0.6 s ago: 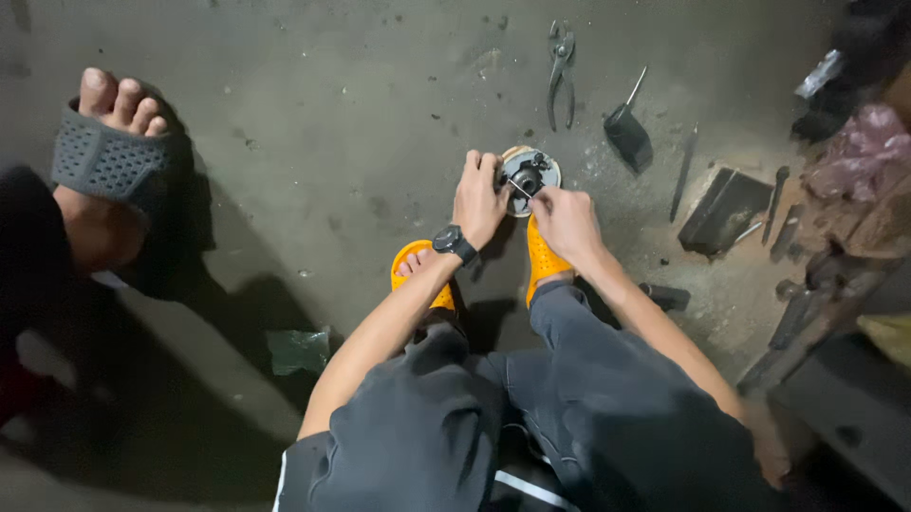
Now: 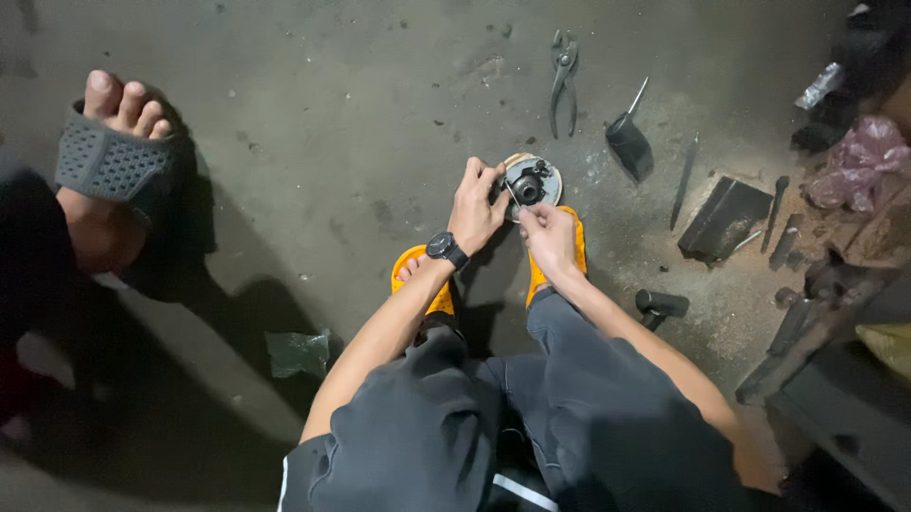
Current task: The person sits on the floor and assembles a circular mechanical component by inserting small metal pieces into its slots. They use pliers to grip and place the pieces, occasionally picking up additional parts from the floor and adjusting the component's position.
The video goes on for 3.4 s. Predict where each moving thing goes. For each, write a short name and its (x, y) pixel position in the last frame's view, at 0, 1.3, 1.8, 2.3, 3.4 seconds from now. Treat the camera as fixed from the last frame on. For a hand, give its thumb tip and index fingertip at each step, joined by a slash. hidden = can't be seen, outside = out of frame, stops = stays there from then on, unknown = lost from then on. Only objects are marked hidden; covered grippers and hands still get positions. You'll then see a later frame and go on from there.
round metal clutch assembly: (530, 186) (537, 187) (487, 136) (486, 131) (483, 128)
metal pliers: (564, 80) (564, 80) (566, 78) (573, 139) (565, 122)
thin metal rod: (515, 199) hidden hidden (670, 164) (670, 164)
left hand: (507, 192)/(504, 171) (526, 221)/(552, 157) (493, 168)/(452, 102) (511, 165)/(472, 96) (463, 171)/(482, 86)
right hand: (524, 214)/(518, 215) (666, 109)/(680, 99) (583, 59)/(578, 48) (568, 125)/(565, 124) (567, 119)/(553, 110)

